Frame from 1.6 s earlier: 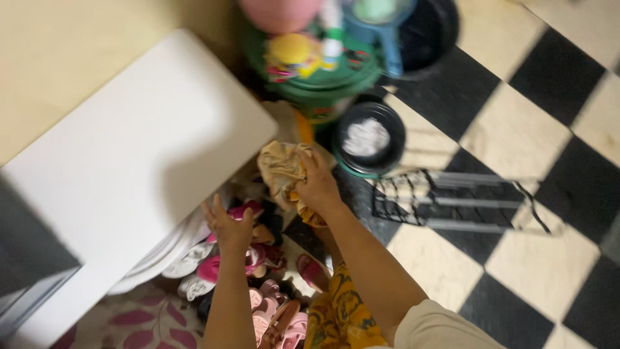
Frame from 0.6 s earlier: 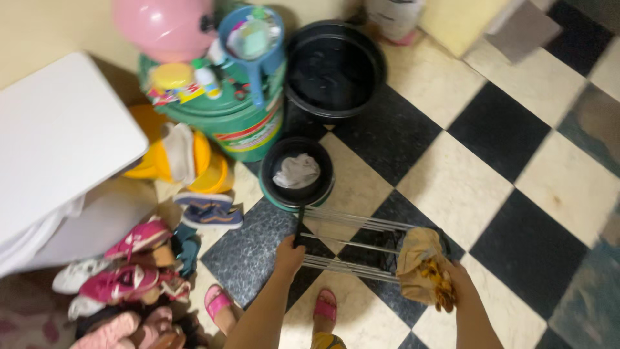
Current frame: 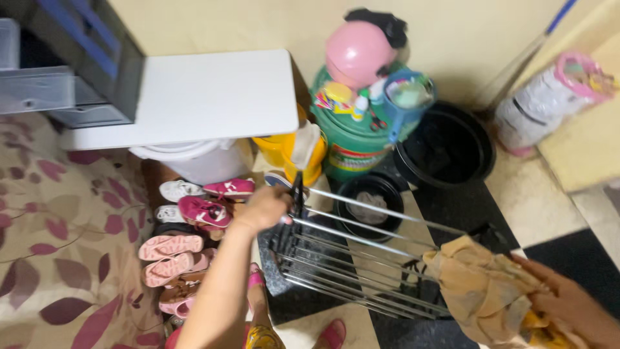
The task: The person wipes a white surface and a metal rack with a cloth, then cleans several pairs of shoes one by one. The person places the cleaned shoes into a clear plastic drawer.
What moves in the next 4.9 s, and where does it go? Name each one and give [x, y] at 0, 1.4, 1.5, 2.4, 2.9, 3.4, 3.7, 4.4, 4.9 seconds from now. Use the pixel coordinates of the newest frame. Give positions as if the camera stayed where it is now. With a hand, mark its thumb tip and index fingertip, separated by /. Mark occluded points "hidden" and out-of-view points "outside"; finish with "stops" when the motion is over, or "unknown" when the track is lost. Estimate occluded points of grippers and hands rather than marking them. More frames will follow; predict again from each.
cream and yellow patterned cloth: [484, 291] outside outside outside outside outside outside outside outside
metal shoe rack with black sides: [368, 252] [89, 13] [73, 3] [94, 16] outside outside outside outside [127, 6]
left hand: [286, 198]/[289, 206] outside outside [24, 28]/[22, 19] [20, 27]/outside [18, 29]/[14, 22] [20, 29]/[16, 22] [55, 51]/[2, 24] [73, 59]/[9, 36]
right hand: [524, 300]/[514, 265] outside outside outside outside outside outside [50, 2]/outside [39, 5]/[42, 15]

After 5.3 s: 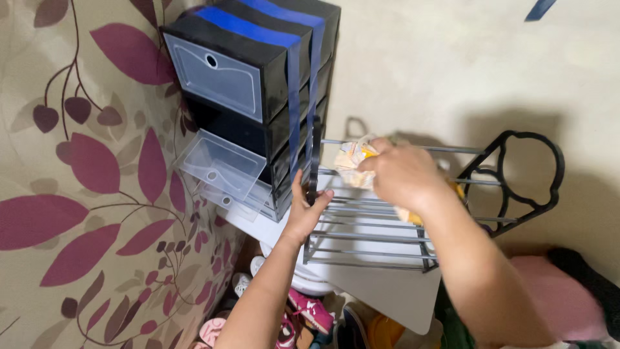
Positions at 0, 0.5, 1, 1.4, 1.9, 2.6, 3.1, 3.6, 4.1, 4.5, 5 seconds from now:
cream and yellow patterned cloth: [360, 167] [442, 204] [335, 165] [486, 174] [410, 147] [515, 245] outside [520, 293] outside [541, 216] [535, 276]
metal shoe rack with black sides: [397, 206] [398, 198] [404, 203] [399, 202] [396, 202] [398, 210] [454, 222] [438, 218] [440, 214] [445, 208] [448, 213]
left hand: [328, 193]/[299, 170] [329, 179]/[312, 162] [326, 185]/[319, 171] [325, 184]/[318, 167] [326, 182]/[315, 167] [330, 178]/[323, 174] [457, 237]/[465, 205] [524, 261]/[519, 254] [555, 267]/[548, 257] [561, 269]/[552, 262] [564, 271]/[555, 266]
right hand: [383, 177]/[362, 170] [459, 214]/[458, 192] [355, 180]/[340, 162] [448, 164]/[451, 162] [419, 151]/[414, 147] [531, 278]/[527, 254] outside [524, 309]/[533, 293] outside [555, 201]/[554, 192] [532, 246]/[531, 236]

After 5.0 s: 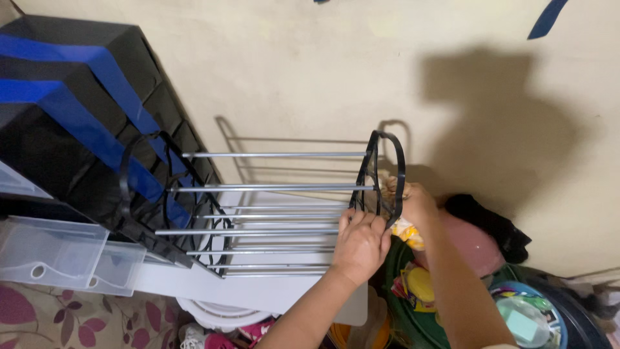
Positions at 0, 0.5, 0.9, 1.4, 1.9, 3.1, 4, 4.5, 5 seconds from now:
cream and yellow patterned cloth: [402, 225] [383, 181] [387, 205] [392, 208] [401, 177] [326, 268] [287, 214] [241, 210] [319, 168]
metal shoe rack with black sides: [271, 213] [270, 212] [268, 205] [271, 205] [272, 206] [282, 199] [286, 190] [303, 193] [294, 186]
left hand: [387, 232]/[381, 229] [386, 232]/[381, 226] [379, 223]/[375, 215] [381, 225]/[373, 224] [381, 227]/[376, 223] [179, 230]/[159, 217] [187, 234]/[178, 218] [207, 225]/[203, 213] [205, 223]/[201, 214]
right hand: [393, 197]/[390, 187] [403, 199]/[387, 188] [396, 211]/[395, 194] [402, 218]/[402, 201] [408, 184]/[411, 165] [346, 290]/[340, 272] [307, 208]/[311, 194] [250, 205]/[247, 186] [312, 158]/[318, 146]

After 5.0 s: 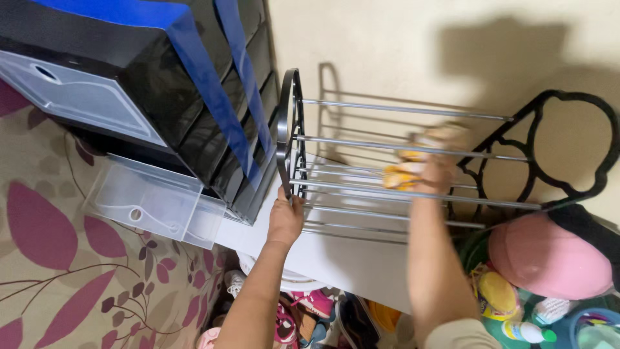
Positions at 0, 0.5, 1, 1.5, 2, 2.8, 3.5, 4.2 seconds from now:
cream and yellow patterned cloth: [418, 158] [318, 178] [337, 214] [422, 266] [354, 235] [329, 224] [326, 216] [364, 268]
metal shoe rack with black sides: [397, 174] [395, 169] [396, 172] [411, 177] [409, 170] [409, 166] [399, 168] [409, 178]
left hand: [296, 199]/[291, 189] [297, 197]/[289, 184] [297, 202]/[287, 183] [306, 208]/[304, 185] [306, 219]/[304, 210] [312, 217]/[303, 201] [313, 217]/[303, 200] [317, 219]/[308, 203]
right hand: [412, 146]/[421, 133] [323, 163]/[327, 156] [354, 210]/[343, 198] [436, 273]/[430, 250] [337, 245]/[341, 229] [338, 217]/[339, 207] [333, 196]/[331, 190] [397, 280]/[387, 262]

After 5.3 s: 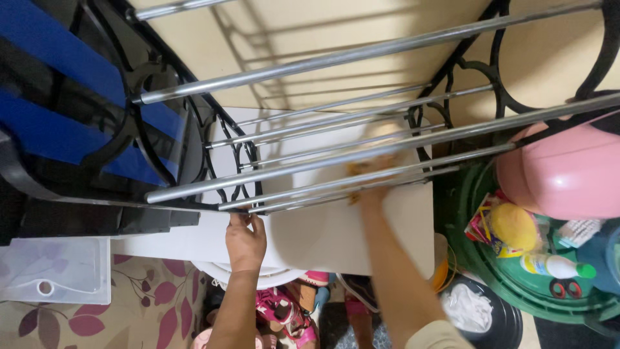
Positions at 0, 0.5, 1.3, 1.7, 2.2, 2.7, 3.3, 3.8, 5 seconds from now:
cream and yellow patterned cloth: [373, 155] [391, 135] [358, 230] [269, 287] [178, 310] [170, 182] [212, 171] [243, 203] [257, 254]
metal shoe rack with black sides: [339, 136] [336, 130] [343, 141] [346, 131] [341, 121] [343, 137] [347, 140] [351, 133] [310, 158]
left hand: [255, 215]/[247, 208] [254, 216]/[247, 211] [258, 226]/[251, 218] [247, 269]/[246, 252] [157, 303]/[143, 279] [183, 199]/[127, 180] [222, 174]/[175, 152] [232, 204]/[230, 190] [254, 274]/[248, 253]
right hand: [354, 174]/[359, 161] [370, 160]/[375, 148] [357, 245]/[353, 229] [265, 285]/[259, 257] [142, 165]/[168, 146] [204, 251]/[214, 243] [219, 253]/[221, 244] [238, 232]/[239, 224] [173, 248]/[197, 241]

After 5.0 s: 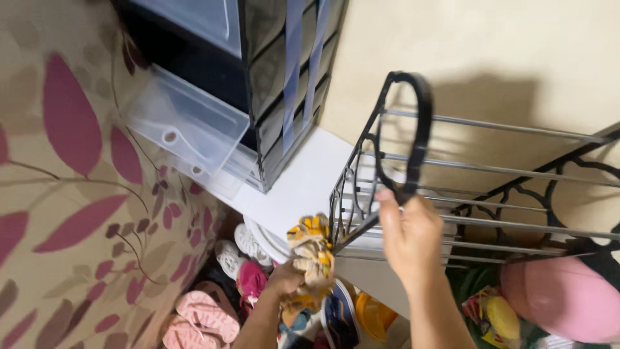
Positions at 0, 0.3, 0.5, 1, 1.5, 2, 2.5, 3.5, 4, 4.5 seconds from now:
cream and yellow patterned cloth: [310, 264] [301, 289] [310, 297] [471, 296] [599, 238] [522, 266] [516, 207] [449, 321] [439, 294] [407, 272]
metal shoe rack with black sides: [475, 189] [446, 182] [439, 179] [464, 189] [483, 188] [504, 183] [518, 170] [521, 174] [422, 157] [402, 148]
left hand: [303, 278]/[301, 260] [291, 300]/[286, 278] [300, 296]/[296, 273] [493, 296]/[480, 267] [603, 241]/outside [610, 243]/[593, 222] [615, 248]/[599, 224] outside/[614, 224] [337, 178]/[321, 165] [312, 160]/[304, 143]
right hand: [382, 198]/[384, 204] [321, 143]/[330, 158] [312, 131]/[332, 113] [454, 319]/[485, 281] [618, 248]/outside [533, 268]/[543, 251] [519, 220]/[536, 200] [450, 289]/[454, 274] [453, 282]/[467, 249] [415, 260]/[449, 240]

